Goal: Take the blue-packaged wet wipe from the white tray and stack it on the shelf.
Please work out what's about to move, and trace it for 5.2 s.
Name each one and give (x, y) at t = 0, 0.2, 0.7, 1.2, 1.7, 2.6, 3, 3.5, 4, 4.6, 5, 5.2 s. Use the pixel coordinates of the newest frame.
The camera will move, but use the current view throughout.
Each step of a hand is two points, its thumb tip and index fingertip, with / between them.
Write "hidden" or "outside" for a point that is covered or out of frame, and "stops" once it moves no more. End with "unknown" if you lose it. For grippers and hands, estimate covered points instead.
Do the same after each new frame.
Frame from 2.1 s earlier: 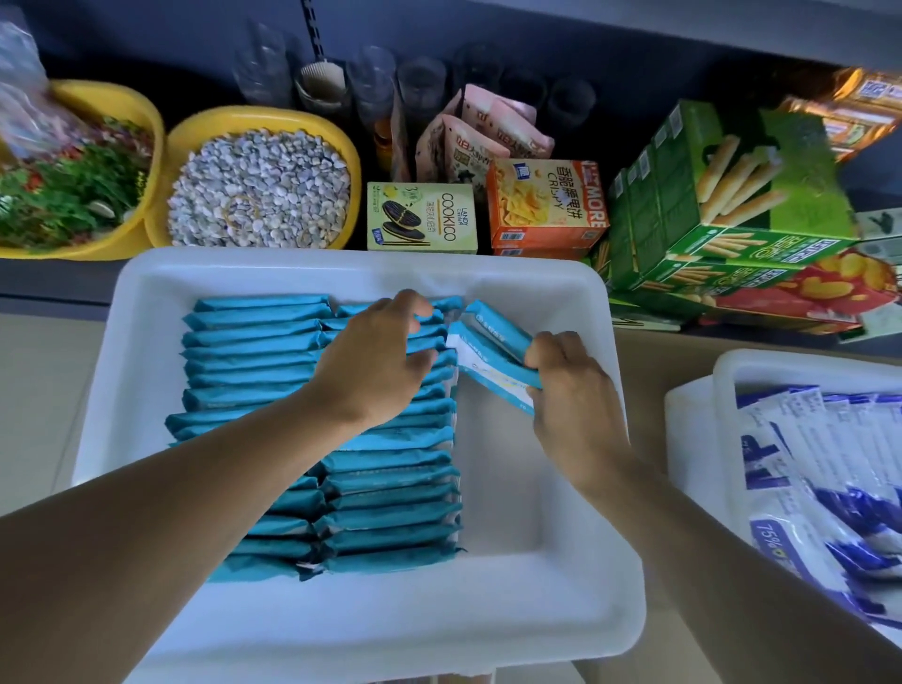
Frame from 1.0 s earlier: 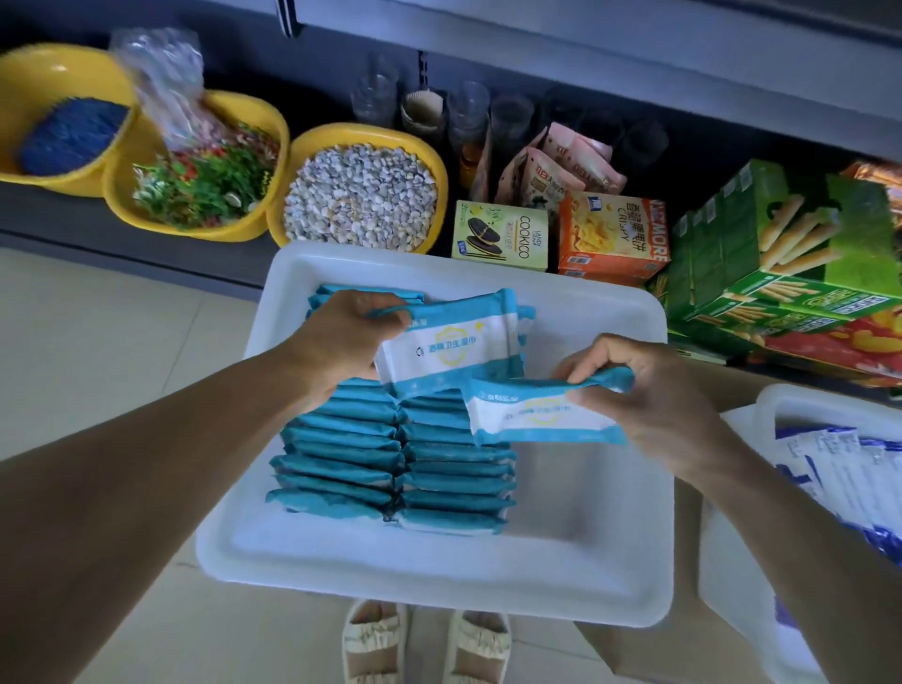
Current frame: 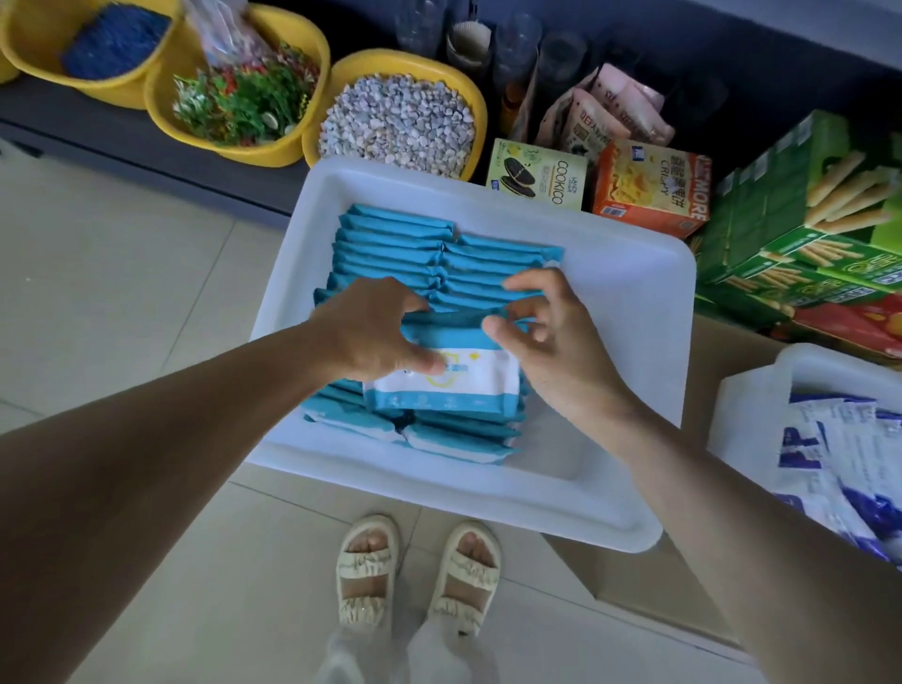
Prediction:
blue wet wipe packs: (451, 367) (409, 347) (386, 358) (386, 352) (393, 371) hidden hidden hidden hidden hidden hidden hidden
left hand: (450, 366)/(430, 347) (405, 348)/(379, 320) (370, 359)/(330, 360) (368, 358)/(346, 347) (375, 374)/(337, 379) unknown
right hand: (479, 319)/(498, 296) (496, 416)/(491, 398) (485, 427)/(495, 422) (500, 433)/(499, 424) (467, 445)/(477, 417) unknown

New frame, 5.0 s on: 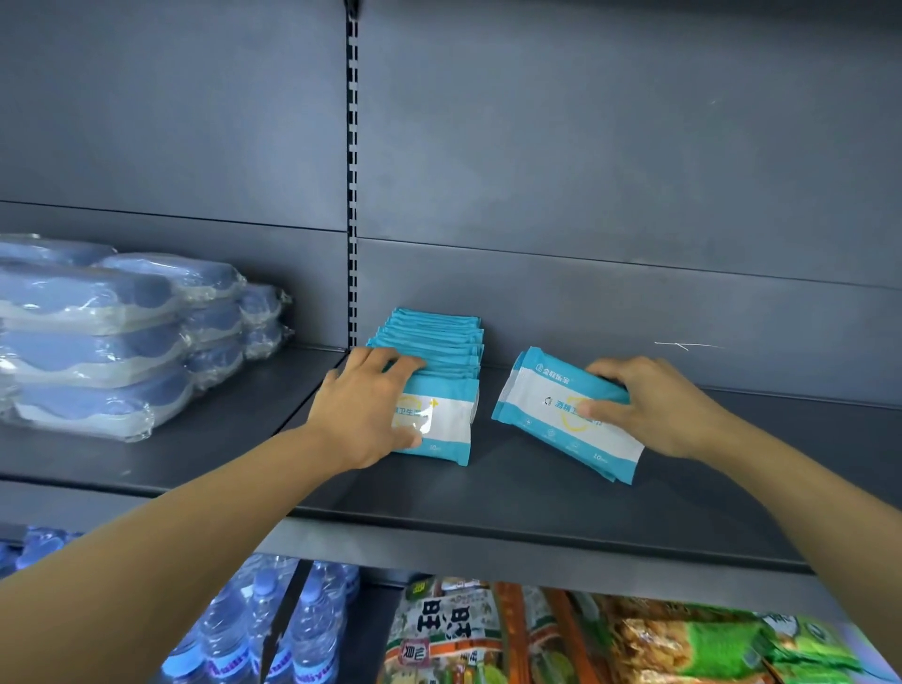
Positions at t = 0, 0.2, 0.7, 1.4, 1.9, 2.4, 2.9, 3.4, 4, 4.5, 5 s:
blue wet wipe packs: (569, 415) (577, 393) (535, 362) (531, 352) (528, 351) (531, 349) (533, 358) (533, 358) hidden hidden hidden
left hand: (426, 431)/(423, 346) (465, 426)/(455, 335) (473, 334)/(467, 319) (462, 344)/(457, 340) (463, 345)/(459, 342) (465, 334)/(460, 318) (407, 480)/(409, 462) outside outside outside outside
right hand: (572, 406)/(573, 396) (583, 381)/(586, 376) (539, 355)/(539, 348) (544, 343)/(543, 326) (547, 345)/(561, 315) (552, 347)/(561, 317) (513, 496)/(508, 449) outside outside outside outside

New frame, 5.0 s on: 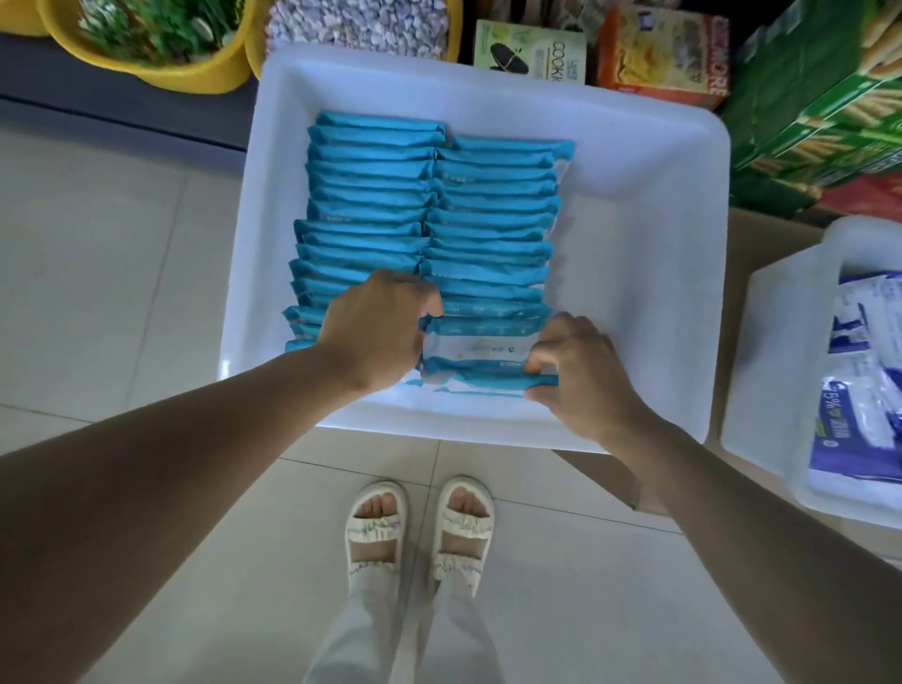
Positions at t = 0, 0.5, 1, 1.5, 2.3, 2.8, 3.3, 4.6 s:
blue wet wipe packs: (482, 367) (484, 366) (517, 322) (537, 143) (439, 297) (380, 267) (391, 266) (387, 258)
left hand: (413, 322)/(438, 297) (424, 321)/(452, 300) (483, 306)/(490, 298) (411, 188)/(396, 128) (418, 271)/(419, 150) (376, 272)/(367, 246) (384, 273)/(367, 256) (378, 263)/(360, 246)
right hand: (529, 387)/(529, 374) (512, 378)/(515, 363) (556, 329)/(551, 320) (630, 173)/(645, 146) (470, 288)/(481, 228) (542, 319)/(530, 291) (539, 341)/(539, 335) (515, 324)/(532, 289)

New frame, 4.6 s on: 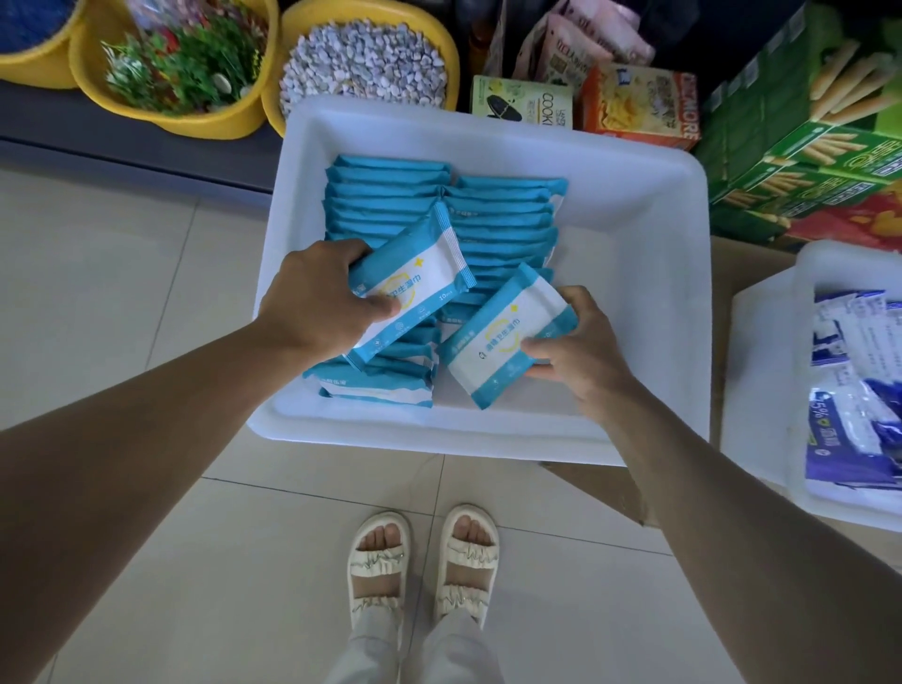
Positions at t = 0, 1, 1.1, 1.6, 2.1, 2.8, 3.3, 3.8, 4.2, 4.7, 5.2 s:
blue wet wipe packs: (410, 282) (400, 288) (401, 291) (401, 299) (402, 289) (412, 124) hidden hidden hidden hidden hidden
blue wet wipe packs: (506, 336) (485, 372) (482, 372) (498, 370) (477, 353) (703, 200) hidden hidden hidden hidden hidden
left hand: (397, 288)/(381, 273) (390, 294)/(378, 268) (390, 297)/(377, 272) (394, 304)/(384, 283) (393, 293)/(380, 269) (387, 51)/(350, 25) unknown
right hand: (522, 344)/(537, 311) (537, 390)/(531, 326) (523, 401)/(526, 336) (542, 372)/(552, 332) (509, 355)/(522, 324) (756, 204)/(749, 140) unknown

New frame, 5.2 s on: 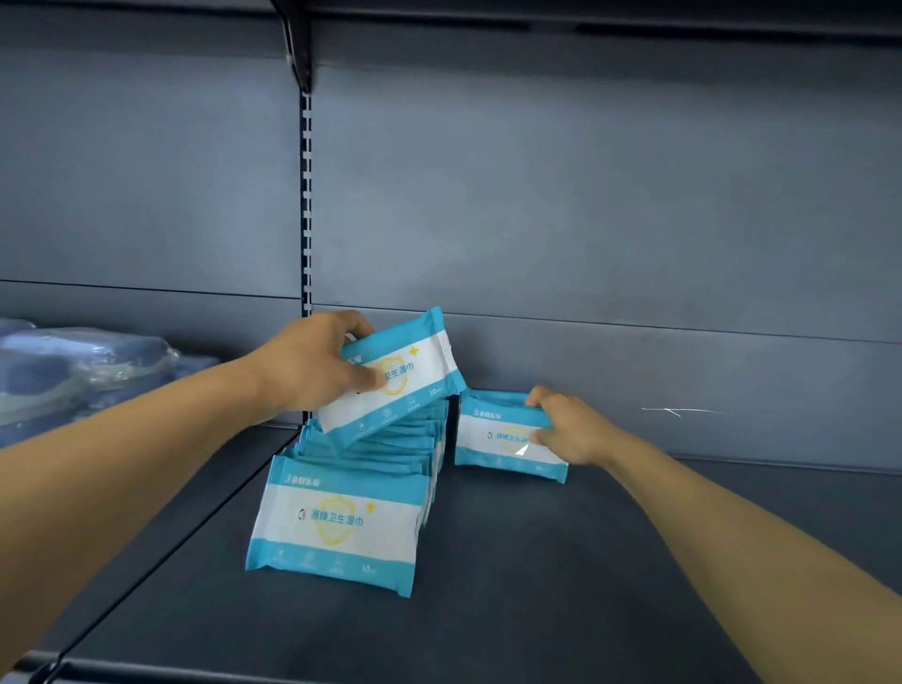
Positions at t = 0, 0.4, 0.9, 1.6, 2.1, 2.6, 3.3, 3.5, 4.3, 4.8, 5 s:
blue wet wipe packs: (392, 378) (393, 382) (498, 383) (508, 439) (510, 434) (514, 439) (511, 467) (511, 467) hidden hidden hidden
left hand: (389, 378)/(381, 354) (392, 385)/(385, 361) (497, 384)/(492, 359) (473, 423)/(470, 377) (472, 415)/(479, 378) (481, 394)/(486, 371) outside outside unknown
right hand: (532, 432)/(527, 409) (529, 421)/(545, 388) (601, 399)/(598, 375) (554, 450)/(561, 417) (563, 437)/(568, 408) (565, 438)/(572, 400) outside outside unknown

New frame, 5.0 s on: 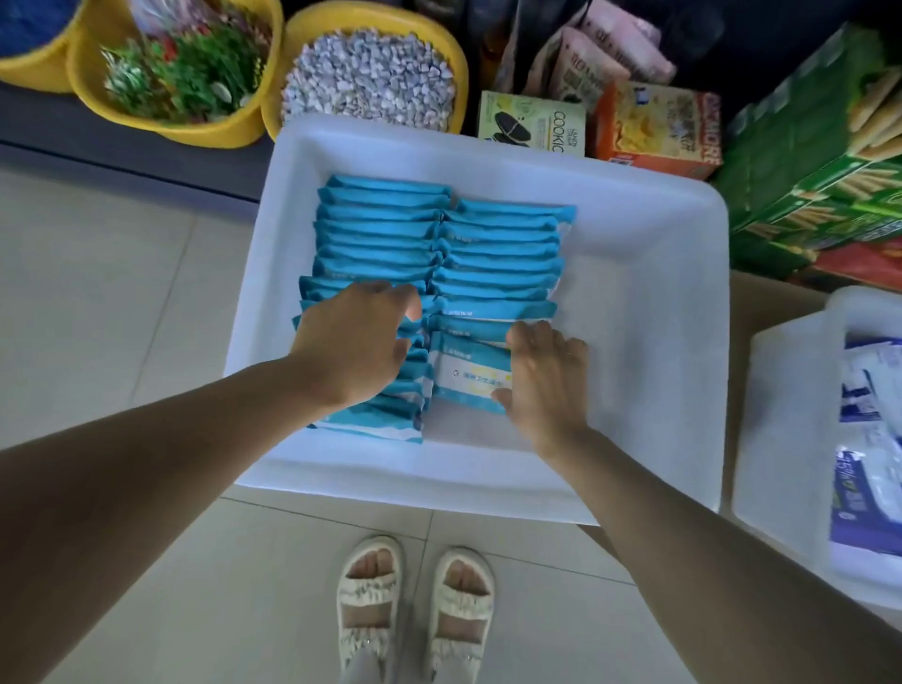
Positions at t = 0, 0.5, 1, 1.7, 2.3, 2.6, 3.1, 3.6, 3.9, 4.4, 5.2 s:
blue wet wipe packs: (472, 375) (559, 373) (564, 384) (577, 382) (555, 382) (493, 353) (478, 338) (511, 345) (752, 221) hidden hidden
blue wet wipe packs: hidden (489, 356) (490, 375) (515, 344) (486, 303) (356, 227) (356, 234) (362, 248) hidden hidden hidden
left hand: (404, 328)/(414, 305) (441, 332)/(463, 303) (471, 364)/(462, 326) (453, 338)/(458, 323) (426, 294)/(429, 275) (297, 200)/(295, 207) (296, 201)/(300, 210) (290, 196)/(300, 209) outside unknown
right hand: (504, 416)/(523, 361) (598, 377)/(598, 368) (596, 387)/(590, 368) (613, 384)/(609, 373) (589, 387)/(592, 373) (534, 373)/(535, 341) (511, 366)/(523, 320) (539, 350)/(551, 313) (827, 216)/(839, 122) unknown

